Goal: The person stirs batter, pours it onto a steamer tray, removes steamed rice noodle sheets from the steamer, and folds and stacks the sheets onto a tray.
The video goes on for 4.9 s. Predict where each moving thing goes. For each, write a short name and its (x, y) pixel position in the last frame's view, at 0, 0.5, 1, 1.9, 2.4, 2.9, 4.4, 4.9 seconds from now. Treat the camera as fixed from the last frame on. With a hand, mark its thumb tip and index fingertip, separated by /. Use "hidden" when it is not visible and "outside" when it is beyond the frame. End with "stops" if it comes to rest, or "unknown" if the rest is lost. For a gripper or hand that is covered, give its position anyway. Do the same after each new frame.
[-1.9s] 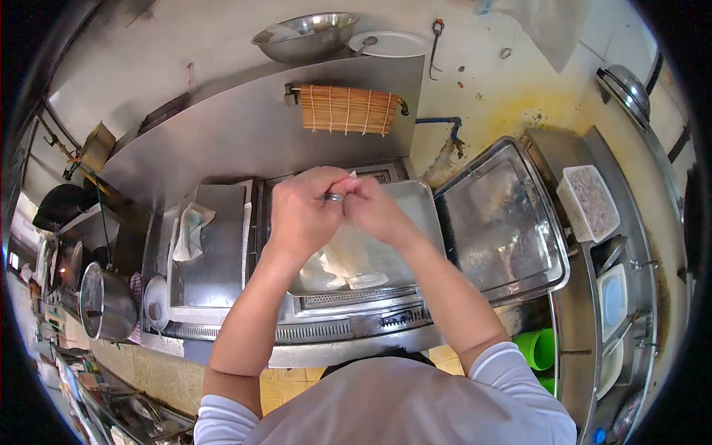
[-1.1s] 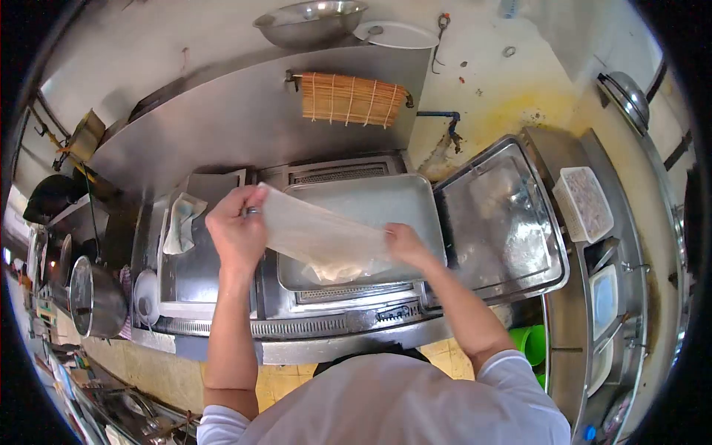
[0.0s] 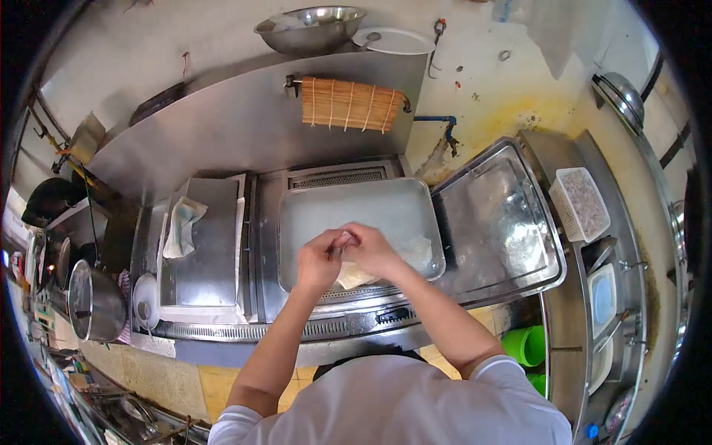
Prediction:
wet white steaming cloth: (356, 273) (356, 270) (397, 239) (354, 241) (353, 223) (349, 239) hidden hidden
left hand: (340, 243)/(341, 239) (352, 242)/(350, 240) (307, 258)/(294, 265) (261, 216)/(263, 224) (319, 265)/(322, 253) (302, 289)/(304, 286) outside outside
right hand: (351, 245)/(345, 239) (359, 246)/(357, 242) (485, 170)/(481, 174) (462, 214)/(458, 221) (404, 255)/(397, 241) (401, 289)/(405, 280) outside outside

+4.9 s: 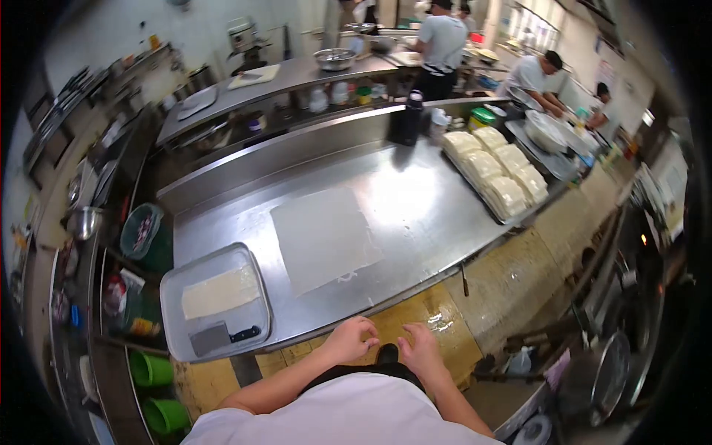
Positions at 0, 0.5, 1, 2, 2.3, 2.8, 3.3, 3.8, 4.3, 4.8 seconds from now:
left hand: (377, 342)/(374, 334) (335, 283)/(329, 279) (272, 205)/(269, 207) (278, 205)/(275, 205) (282, 207)/(275, 208) (278, 199)/(274, 202) (279, 202)/(274, 208) (279, 204)/(275, 206) (277, 239)/(278, 235) (275, 243)/(273, 240)
right hand: (400, 337)/(406, 330) (399, 270)/(402, 266) (355, 240)/(357, 233) (345, 230)/(346, 224) (332, 209)/(333, 204) (298, 196)/(297, 202) (344, 187)/(342, 187) (342, 181)/(343, 182) (364, 214)/(363, 215) (349, 219)/(356, 200)

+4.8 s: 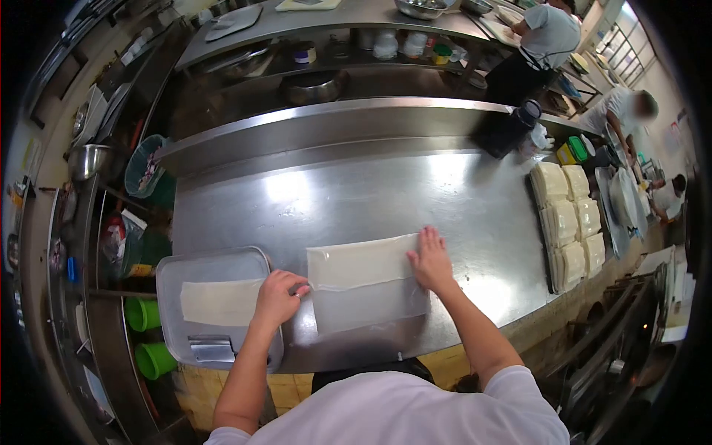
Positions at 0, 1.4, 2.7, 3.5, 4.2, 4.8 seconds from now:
steamed rice noodle sheet: (367, 281) (360, 282) (371, 298) (372, 323) (376, 315) (450, 352)
left hand: (306, 288)/(303, 282) (324, 261)/(316, 258) (316, 297)/(313, 290) (302, 331)/(298, 323) (330, 318)/(324, 322) (428, 330)/(418, 333)
right hand: (406, 255)/(421, 230) (340, 252)/(333, 249) (437, 272)/(434, 271) (345, 311)/(344, 299) (371, 341)/(371, 329) (454, 349)/(455, 339)

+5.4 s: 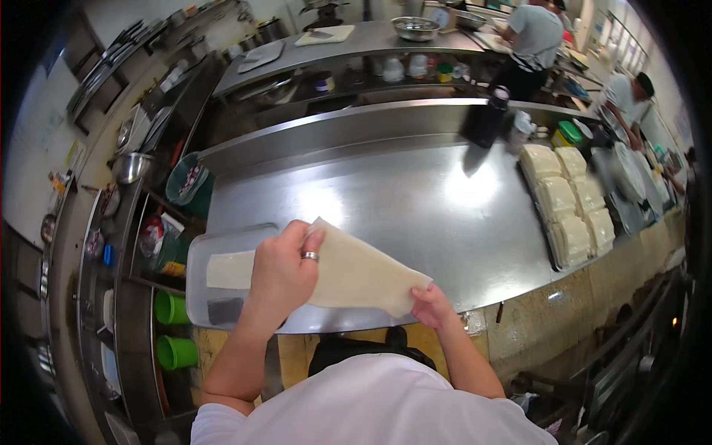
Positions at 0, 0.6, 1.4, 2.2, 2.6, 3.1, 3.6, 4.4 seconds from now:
steamed rice noodle sheet: (354, 273) (237, 277) (239, 268) (246, 270) (246, 270) (246, 270) hidden hidden
left hand: (319, 234)/(307, 245) (202, 266)/(203, 272) (201, 254)/(203, 258) (208, 275)/(205, 268) (279, 322)/(282, 307) (414, 428)/(425, 412) outside outside
right hand: (413, 290)/(404, 279) (266, 271)/(265, 270) (261, 262)/(262, 259) (264, 280)/(273, 272) (292, 320)/(300, 309) (422, 430)/(432, 422) outside unknown

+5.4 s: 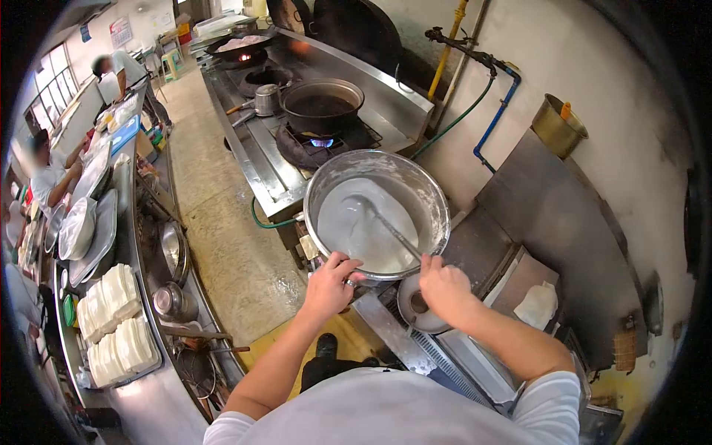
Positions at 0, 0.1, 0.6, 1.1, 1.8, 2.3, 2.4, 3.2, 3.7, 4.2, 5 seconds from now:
long metal ladle with wooden handle: (392, 229) (409, 233) (385, 251) (409, 254) (405, 255) (411, 238) (414, 249) (394, 258) (416, 249) (388, 254) (403, 228)
right hand: (432, 280)/(434, 261) (444, 276)/(446, 263) (424, 288)/(424, 274) (458, 273)/(459, 273) (448, 277)/(453, 273) (448, 279)/(449, 272) (453, 274)/(457, 273) (435, 279)/(442, 277) (450, 271)/(456, 272) (422, 285)/(419, 294) (436, 291)/(442, 271)

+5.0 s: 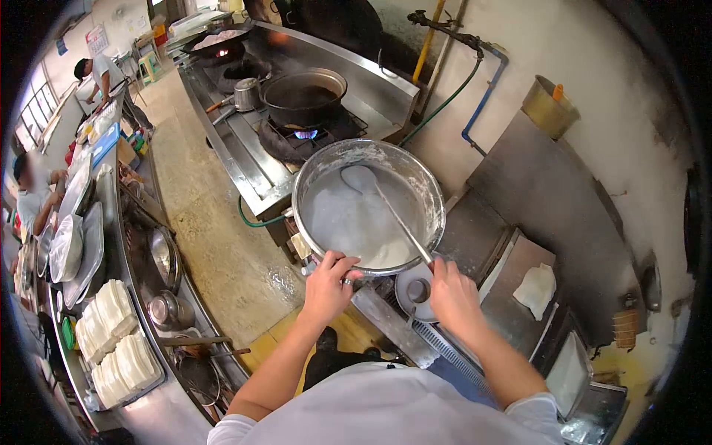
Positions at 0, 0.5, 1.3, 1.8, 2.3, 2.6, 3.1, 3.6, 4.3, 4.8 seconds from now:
long metal ladle with wooden handle: (398, 220) (402, 253) (402, 229) (391, 225) (419, 259) stops
left hand: (355, 274)/(355, 262) (352, 275)/(355, 263) (359, 273)/(356, 262) (359, 273)/(356, 259) (423, 330)/(430, 320) (473, 366)/(479, 356) (506, 400)/(511, 390) (505, 424)/(512, 415) (524, 419)/(522, 412) (499, 403)/(502, 404)
right hand: (437, 284)/(441, 263) (443, 265)/(449, 267) (422, 315)/(431, 295) (416, 277)/(422, 260) (449, 308)/(464, 285) (484, 366)/(490, 354) (508, 402)/(510, 394) (513, 428)/(515, 420) (551, 377)/(549, 375) (542, 392)/(536, 394)

